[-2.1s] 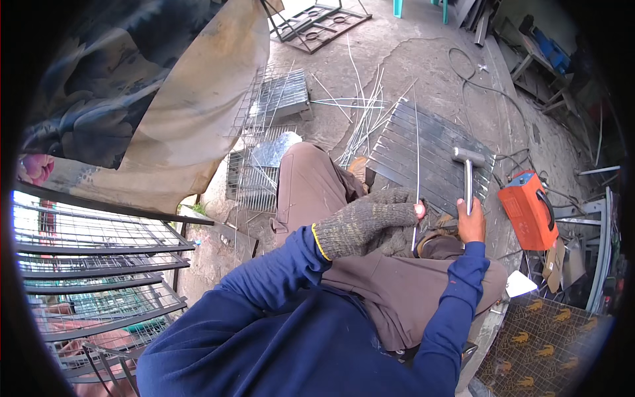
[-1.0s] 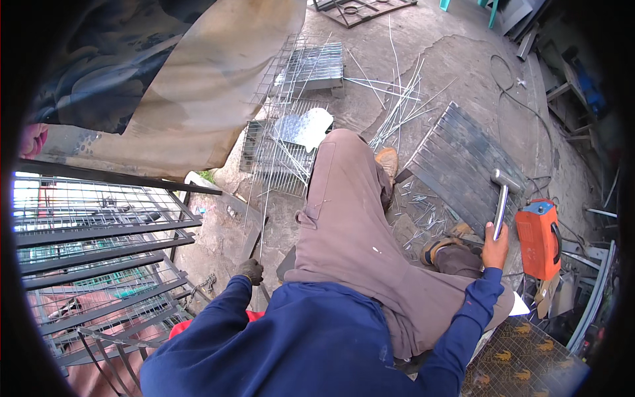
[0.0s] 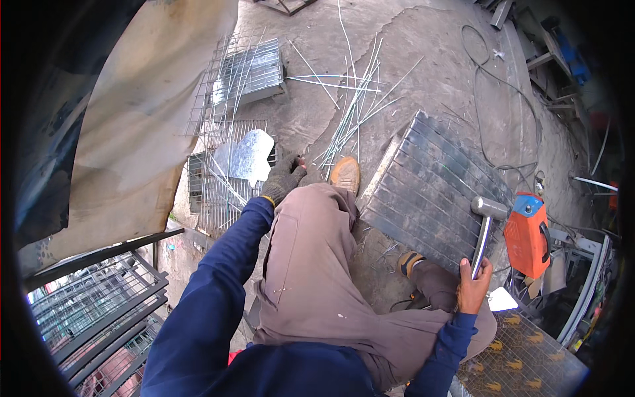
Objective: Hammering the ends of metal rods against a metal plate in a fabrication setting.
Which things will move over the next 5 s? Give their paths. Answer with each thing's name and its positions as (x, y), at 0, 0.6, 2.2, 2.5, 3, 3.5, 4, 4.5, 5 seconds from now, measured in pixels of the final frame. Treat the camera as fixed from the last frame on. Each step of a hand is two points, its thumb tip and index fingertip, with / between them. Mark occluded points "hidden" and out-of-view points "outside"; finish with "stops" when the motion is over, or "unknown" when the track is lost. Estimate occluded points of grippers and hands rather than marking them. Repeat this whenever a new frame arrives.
steel hammer: (484, 232) (479, 250) (471, 220) (472, 220) (473, 219) (472, 218) (472, 218) (475, 222) (459, 247)
thin metal rod: hidden (338, 117) (508, 331) (503, 321) (427, 228) (429, 199) (435, 193) (431, 196) (429, 199)
left hand: (305, 168)/(301, 164) (324, 142)/(319, 141) (493, 351)/(484, 356) (478, 353)/(470, 356) (388, 298)/(385, 295) (394, 254)/(397, 249) (401, 256)/(400, 251) (399, 258)/(397, 255) (403, 259)/(396, 262)
right hand: (466, 261)/(477, 258) (459, 276)/(469, 274) (453, 249)/(463, 241) (454, 249)/(462, 241) (456, 248)/(463, 240) (455, 246)/(463, 238) (455, 246)/(463, 238) (460, 248)/(465, 242) (444, 288)/(441, 270)

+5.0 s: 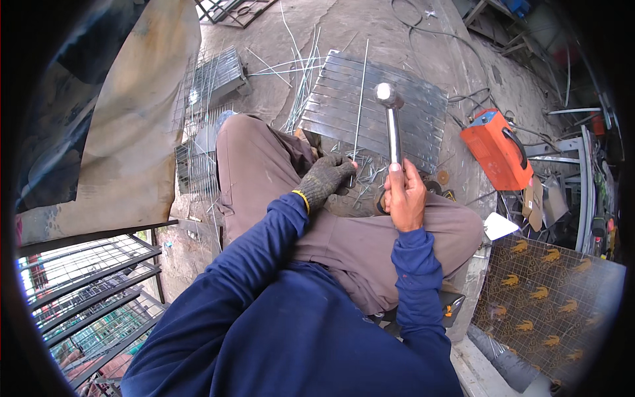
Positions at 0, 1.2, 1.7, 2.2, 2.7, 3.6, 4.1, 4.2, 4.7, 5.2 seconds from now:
steel hammer: (393, 127) (370, 139) (366, 153) (372, 151) (374, 151) (364, 151) (370, 141) (361, 143) (373, 140) (371, 137)
thin metal rod: (360, 106) (362, 102) (362, 103) (364, 108) (364, 116) (361, 132) (361, 135) (360, 135) (363, 140) (359, 148)
left hand: (356, 165)/(353, 173) (357, 165)/(350, 173) (358, 168)/(350, 178) (358, 178)/(350, 186) (355, 185)/(348, 191) (352, 205)/(348, 201) (352, 210)/(348, 207) (352, 211)/(348, 208) (351, 217)/(348, 216) (352, 225)/(344, 224)
right hand: (393, 166)/(391, 161) (370, 178)/(363, 174) (371, 187)/(364, 190) (369, 186)/(363, 188) (370, 183)/(364, 195) (363, 184)/(358, 191) (365, 175)/(361, 188) (362, 175)/(359, 187) (366, 174)/(362, 185) (368, 170)/(362, 173)

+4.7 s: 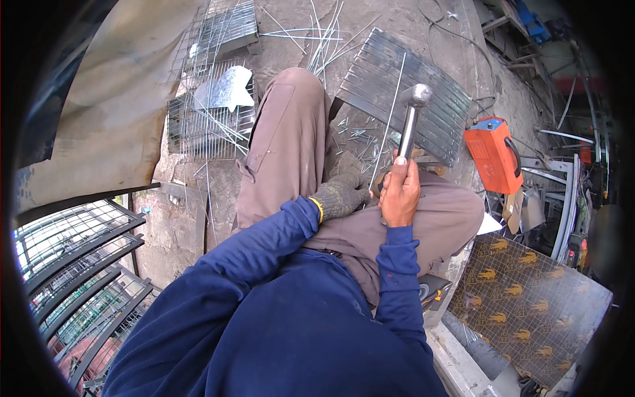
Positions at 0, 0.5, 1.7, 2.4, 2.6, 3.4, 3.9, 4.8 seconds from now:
steel hammer: (410, 126) (406, 122) (421, 132) (424, 128) (391, 214) (421, 135) (421, 134) (441, 155)
thin metal rod: (389, 122) (385, 130) (382, 118) (439, 95) (452, 95) (422, 120) (387, 59) (348, 99)
left hand: (368, 196)/(361, 194) (369, 204)/(358, 202) (368, 183)/(365, 183) (417, 110)/(440, 114) (431, 105)/(454, 105) (409, 162)/(419, 171) (305, 80)/(308, 75) (258, 70)/(266, 65)
right hand: (400, 157)/(389, 166) (399, 153)/(388, 154) (407, 160)/(398, 173) (409, 161)/(399, 172) (409, 161)/(400, 172) (411, 160)/(403, 171) (410, 158)/(397, 160) (432, 175)/(416, 173)

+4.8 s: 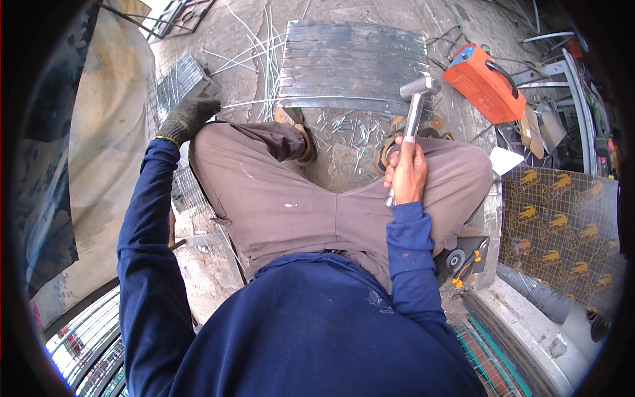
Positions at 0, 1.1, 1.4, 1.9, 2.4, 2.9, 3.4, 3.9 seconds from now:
steel hammer: (414, 112) (402, 98) (395, 99) (377, 100) (386, 89) (372, 95) (371, 98) (384, 111)
left hand: (210, 114)/(216, 104) (211, 113)/(217, 106) (211, 112)/(219, 105) (213, 111)/(221, 105) (215, 108)/(223, 103) (217, 110)/(225, 104) (223, 107)/(226, 106) (217, 109)/(226, 103)
right hand: (411, 138)/(397, 142) (402, 133)/(390, 139) (394, 134)/(388, 151) (383, 132)/(382, 150) (383, 127)/(381, 143) (373, 134)/(375, 152) (373, 138)/(376, 154) (383, 142)/(379, 159)

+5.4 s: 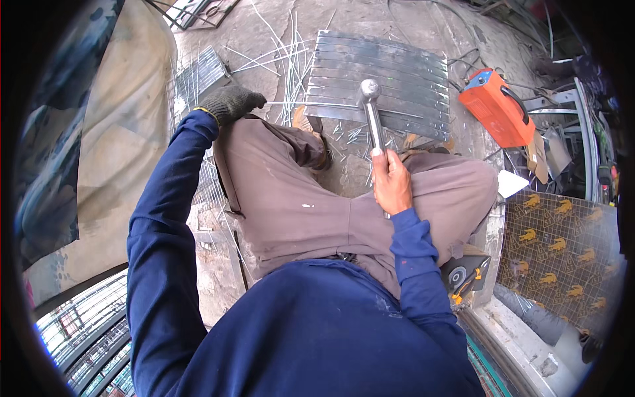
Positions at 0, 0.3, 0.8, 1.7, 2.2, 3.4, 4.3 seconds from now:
steel hammer: (373, 119) (360, 120) (341, 113) (408, 121) (385, 206) (399, 118) (395, 123)
thin metal rod: (336, 104) (348, 102) (375, 105) (387, 77) (415, 72) (376, 84) (377, 88)
left hand: (252, 113)/(261, 102) (269, 102)/(274, 97) (289, 97)/(294, 92) (366, 103)/(385, 100) (398, 84)/(429, 82) (371, 149)/(370, 155) (369, 160)/(365, 166)
right hand: (375, 154)/(375, 170) (363, 153)/(366, 166) (349, 144)/(355, 157) (404, 147)/(387, 154) (395, 147)/(385, 160) (393, 147)/(386, 161) (391, 158)/(380, 159)

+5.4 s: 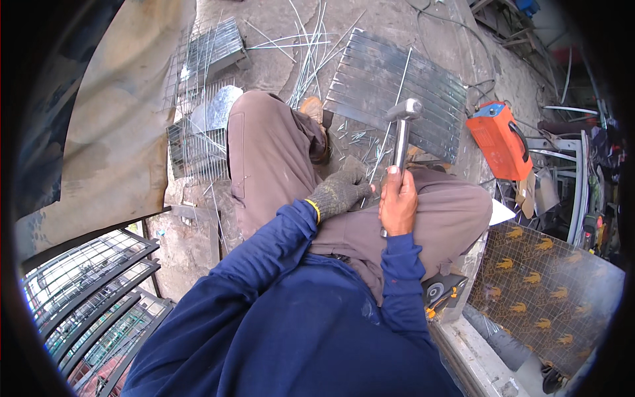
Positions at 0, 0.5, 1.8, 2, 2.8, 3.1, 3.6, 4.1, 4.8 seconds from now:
steel hammer: (402, 138) (407, 142) (403, 127) (410, 133) (421, 133) (416, 134) (389, 220) (388, 219) (413, 131)
thin metal rod: (392, 117) (391, 121) (390, 120) (391, 120) (401, 105) (409, 98) (434, 81) (439, 80) (412, 103)
left hand: (372, 187)/(361, 194) (370, 196)/(358, 201) (368, 197)/(359, 199) (369, 199)/(358, 201) (388, 184)/(378, 188) (405, 137)/(407, 148) (425, 96)/(444, 94) (427, 86)/(455, 88) (408, 144)/(416, 158)
right hand: (393, 170)/(386, 181) (393, 174)/(387, 184) (390, 162)/(384, 171) (399, 164)/(391, 172) (411, 162)/(403, 177) (408, 161)/(398, 176) (404, 161)/(395, 177) stops

